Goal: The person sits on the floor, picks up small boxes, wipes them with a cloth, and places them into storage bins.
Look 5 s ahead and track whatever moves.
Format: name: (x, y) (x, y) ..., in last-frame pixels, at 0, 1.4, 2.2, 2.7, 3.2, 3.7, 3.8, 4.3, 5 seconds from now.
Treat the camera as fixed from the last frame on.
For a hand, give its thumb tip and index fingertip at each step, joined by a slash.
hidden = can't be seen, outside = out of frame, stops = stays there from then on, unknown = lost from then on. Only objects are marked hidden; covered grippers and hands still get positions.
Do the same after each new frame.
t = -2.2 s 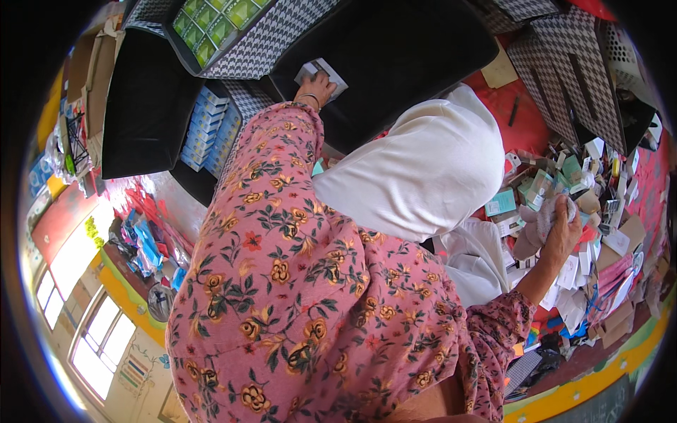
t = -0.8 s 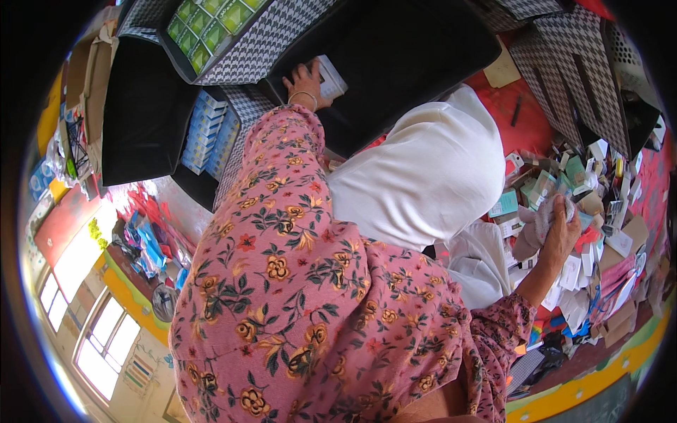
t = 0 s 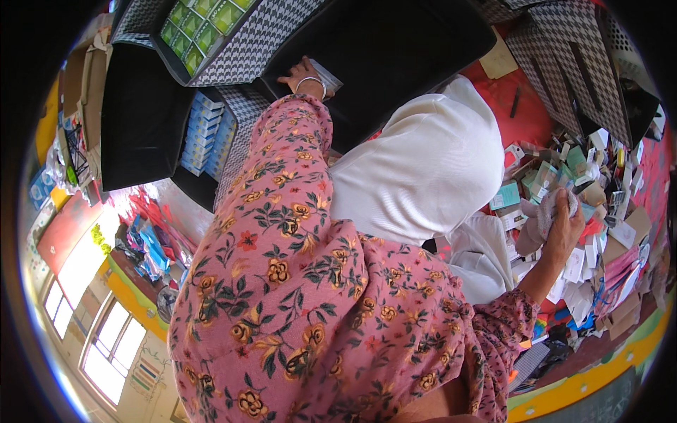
grey-white wiping cloth: (542, 220) (452, 255) (458, 257) (451, 261) (459, 251) (456, 240) (459, 246) (551, 289) (604, 275)
small white and grey printed box: hidden (475, 255) (481, 265) (474, 244) (481, 239) (475, 237) (476, 239) (562, 254) (586, 217)
left hand: (330, 95)/(308, 56) (529, 190)/(541, 178) (509, 187)/(526, 176) (507, 188)/(523, 177) (503, 191)/(519, 183) (503, 188)/(519, 180) (504, 189)/(521, 182) (568, 244)/(578, 210) (604, 214)/(597, 198)
right hand: (563, 190)/(558, 190) (464, 257)/(459, 259) (473, 248)/(484, 268) (475, 254)/(473, 267) (482, 249)/(484, 250) (476, 245)/(473, 244) (475, 248)/(475, 247) (564, 281)/(575, 260) (623, 281)/(624, 271)

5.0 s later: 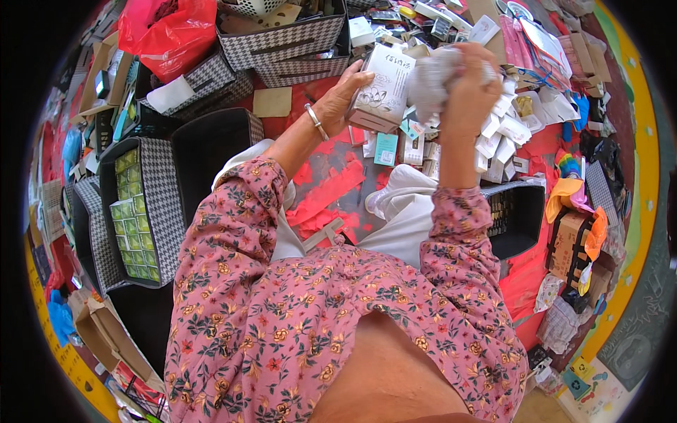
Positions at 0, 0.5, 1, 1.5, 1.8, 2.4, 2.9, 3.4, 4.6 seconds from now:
grey-white wiping cloth: (434, 80) (437, 77) (428, 70) (422, 98) (400, 113) (439, 65) (398, 72) (399, 125) (354, 212)
small white and grey printed box: (383, 88) (394, 116) (387, 94) (356, 53) (370, 62) (367, 70) (341, 49) (351, 131) (360, 202)
left hand: (367, 71)/(376, 67) (382, 98)/(390, 88) (375, 78)/(389, 84) (325, 45)/(363, 47) (337, 48)/(360, 52) (344, 60)/(371, 63) (315, 46)/(346, 42) (348, 150)/(360, 110) (363, 230)/(357, 148)
right hand: (446, 52)/(442, 48) (449, 61)/(452, 56) (424, 55)/(423, 55) (433, 61)/(420, 69) (387, 74)/(384, 63) (464, 48)/(453, 47) (398, 74)/(397, 67) (422, 104)/(410, 102) (372, 194)/(376, 168)

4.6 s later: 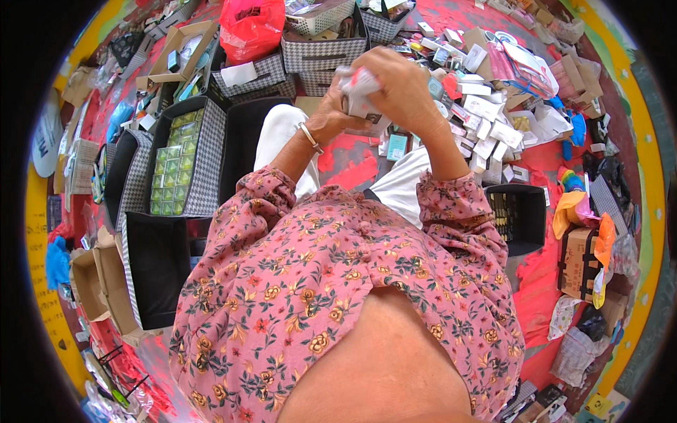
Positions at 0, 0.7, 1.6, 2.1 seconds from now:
grey-white wiping cloth: (360, 89) (350, 95) (376, 108) (379, 28)
small white and grey printed box: (366, 114) (332, 69) (333, 63) (354, 88)
left hand: (367, 127)/(365, 80) (312, 66)/(342, 58) (315, 53)/(333, 47) (319, 71)/(357, 70)
right hand: (369, 78)/(370, 60) (352, 93)/(357, 76) (360, 95)/(369, 74) (376, 29)/(380, 11)

